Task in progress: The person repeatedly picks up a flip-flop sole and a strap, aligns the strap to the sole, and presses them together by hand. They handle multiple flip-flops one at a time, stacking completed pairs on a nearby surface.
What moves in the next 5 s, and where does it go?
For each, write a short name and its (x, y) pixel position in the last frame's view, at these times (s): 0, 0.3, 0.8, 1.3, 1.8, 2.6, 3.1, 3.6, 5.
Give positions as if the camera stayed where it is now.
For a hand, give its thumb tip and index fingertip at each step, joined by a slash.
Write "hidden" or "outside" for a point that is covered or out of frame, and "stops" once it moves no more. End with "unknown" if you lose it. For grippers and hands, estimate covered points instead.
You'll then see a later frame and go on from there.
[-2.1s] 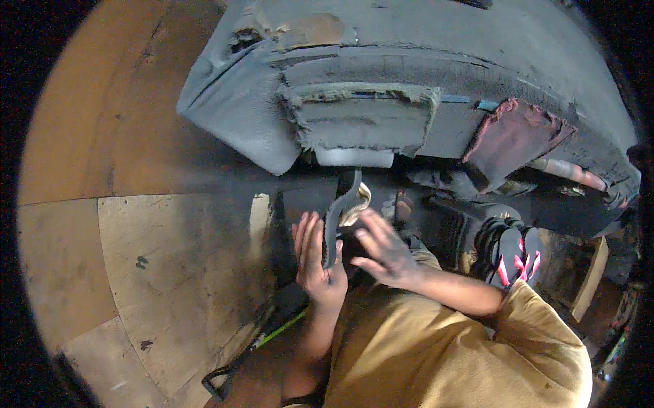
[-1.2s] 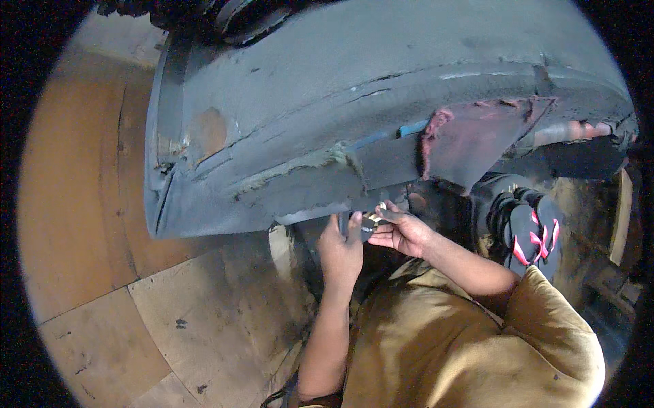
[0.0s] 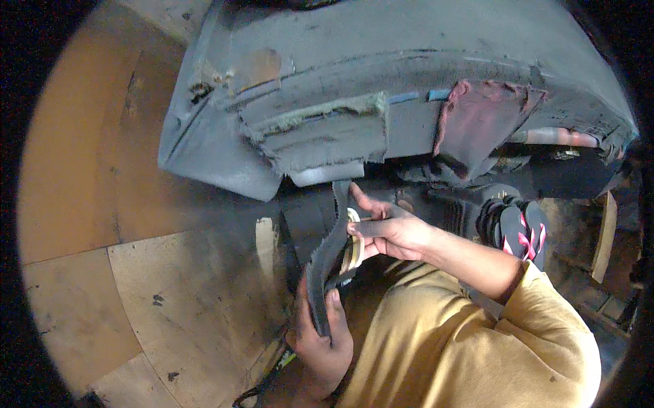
black flip-flop with cream straps: (332, 253) (326, 237) (348, 206) (325, 219) (346, 236) (359, 231) (343, 211) (335, 265) (347, 234)
left hand: (333, 300)/(308, 277) (346, 283)/(308, 257) (356, 196)/(340, 195) (327, 243)/(304, 225) (357, 284)/(330, 265) (357, 191)/(351, 191) (349, 208)/(330, 196) (330, 217)/(322, 204) (345, 192)/(333, 194)
right hand: (354, 226)/(346, 189) (339, 215)/(331, 195) (370, 202)/(364, 203) (349, 198)/(341, 193) (362, 242)/(350, 193) (362, 236)/(347, 203) (357, 230)/(345, 216) (343, 262)/(324, 237) (352, 251)/(338, 210)

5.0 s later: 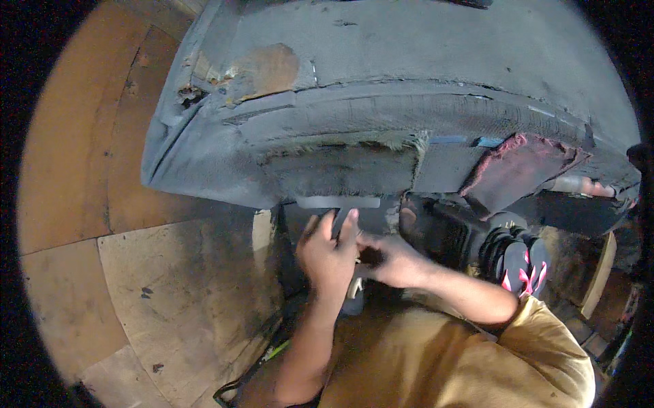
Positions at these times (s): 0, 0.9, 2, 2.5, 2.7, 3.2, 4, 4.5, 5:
black flip-flop with cream straps: (349, 257) (325, 233) (340, 243) (361, 255) (351, 261) (357, 267) (358, 246) (338, 245) (358, 235)
left hand: (354, 214)/(340, 212) (325, 252)/(308, 233) (332, 276)/(321, 255) (363, 313)/(343, 287) (368, 274)/(342, 232) (373, 236)/(361, 201) (362, 261)/(342, 228) (349, 239)/(332, 227) (361, 232)/(355, 218)
right hand: (352, 273)/(343, 227) (353, 208)/(338, 206) (364, 228)/(349, 223) (375, 276)/(381, 211) (360, 273)/(362, 213) (369, 221)/(359, 214) (364, 259)/(350, 243) (340, 291)/(335, 246) (371, 265)/(362, 229)

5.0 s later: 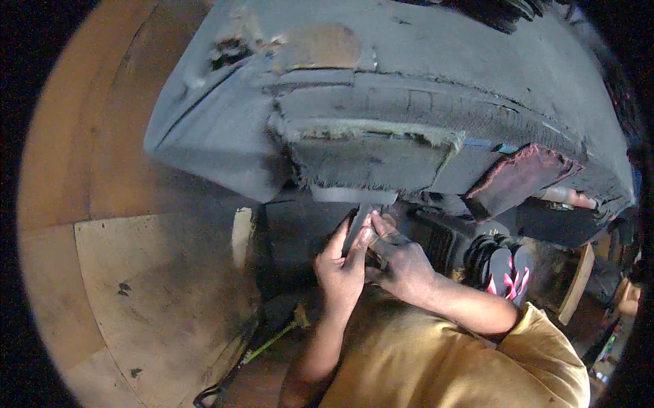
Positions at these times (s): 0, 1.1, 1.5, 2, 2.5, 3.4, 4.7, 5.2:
black flip-flop with cream straps: (360, 235) (362, 223) (359, 298) (323, 254) (354, 255) (316, 276) (374, 259) (359, 225)
left hand: (366, 230)/(358, 216) (341, 253)/(334, 235) (275, 280)/(311, 251) (318, 307)/(297, 289) (361, 223)/(352, 216) (325, 338)/(293, 327) (319, 263)/(323, 249) (349, 228)/(335, 212)
right hand: (370, 266)/(363, 229) (369, 264)/(335, 246) (377, 326)/(363, 305) (370, 221)/(354, 213) (373, 242)/(375, 217) (356, 233)/(349, 226) (418, 261)/(414, 240) (357, 254)/(365, 223)

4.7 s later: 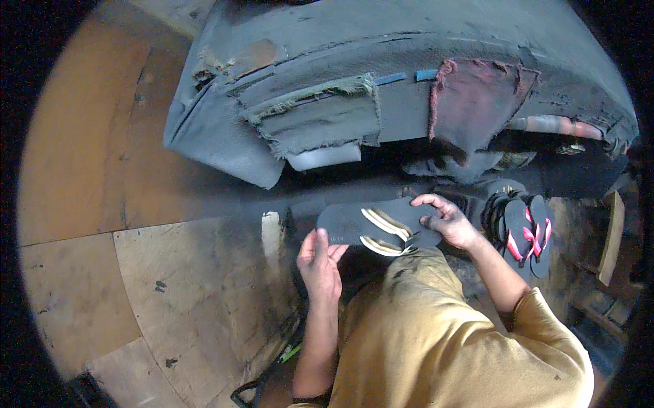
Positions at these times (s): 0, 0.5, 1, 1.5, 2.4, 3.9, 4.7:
black flip-flop with cream straps: (378, 226) (355, 194) (361, 190) (317, 217) (486, 25) stops
black flip-flop with cream straps: hidden hidden hidden hidden hidden (336, 200) (325, 187)
left hand: (319, 231)/(325, 221) (335, 192)/(323, 182) (320, 200)/(312, 193) (262, 263)/(254, 254) unknown
right hand: (419, 221)/(412, 201) (359, 223)/(358, 191) (382, 215)/(360, 184) (344, 246)/(306, 215) (531, 208)/(555, 172) (349, 228)/(345, 208) (367, 220)/(357, 195)

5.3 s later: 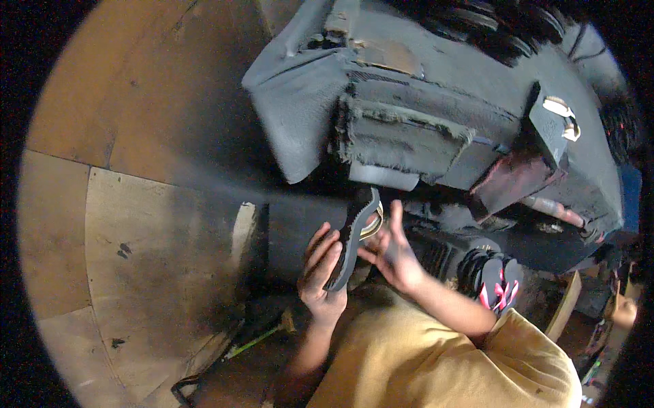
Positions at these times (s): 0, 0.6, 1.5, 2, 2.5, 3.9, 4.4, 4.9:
black flip-flop with cream straps: (355, 235) (395, 203) (401, 250) (394, 200) (392, 214) (388, 215) (384, 205) (390, 209)
left hand: (344, 259)/(341, 242) (381, 222)/(364, 198) (342, 326)/(311, 293) (374, 216)/(354, 201) (331, 238)/(321, 222) (380, 202)/(365, 212) (387, 217)/(367, 203) (375, 220)/(361, 207)
right hand: (377, 231)/(381, 204) (373, 211)/(360, 217) (365, 259)/(363, 208) (368, 220)/(351, 226) (386, 204)/(378, 210) (367, 250)/(358, 216) (370, 235)/(366, 214) (373, 265)/(355, 245)

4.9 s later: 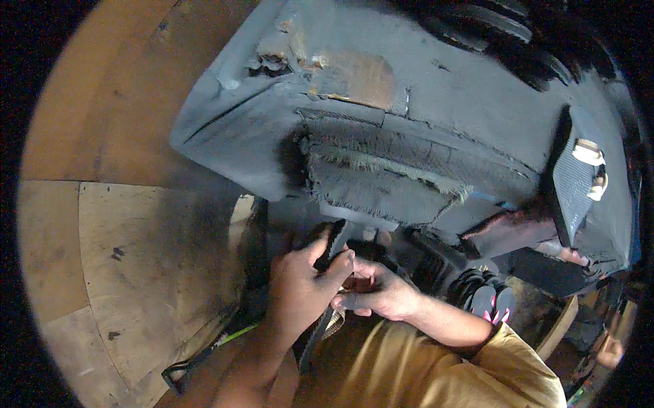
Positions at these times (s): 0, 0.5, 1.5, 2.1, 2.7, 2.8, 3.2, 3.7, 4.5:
black flip-flop with cream straps: (325, 296) (359, 244) (355, 242) (332, 248) (346, 236) (354, 235) (349, 248) (336, 296) (327, 292)
left hand: (347, 256)/(337, 237) (358, 257)/(358, 226) (364, 230)/(352, 223) (332, 268)/(319, 245) (359, 242)/(348, 226) (368, 239)/(356, 224) (358, 259)/(350, 241) (319, 355)/(311, 335) (349, 263)/(336, 228)
right hand: (340, 301)/(326, 276) (356, 273)/(371, 226) (356, 269)/(352, 244) (361, 226)/(356, 213) (365, 225)/(353, 216) (371, 225)/(358, 224) (366, 234)/(349, 234) (356, 293)/(367, 231) (335, 301)/(332, 246)

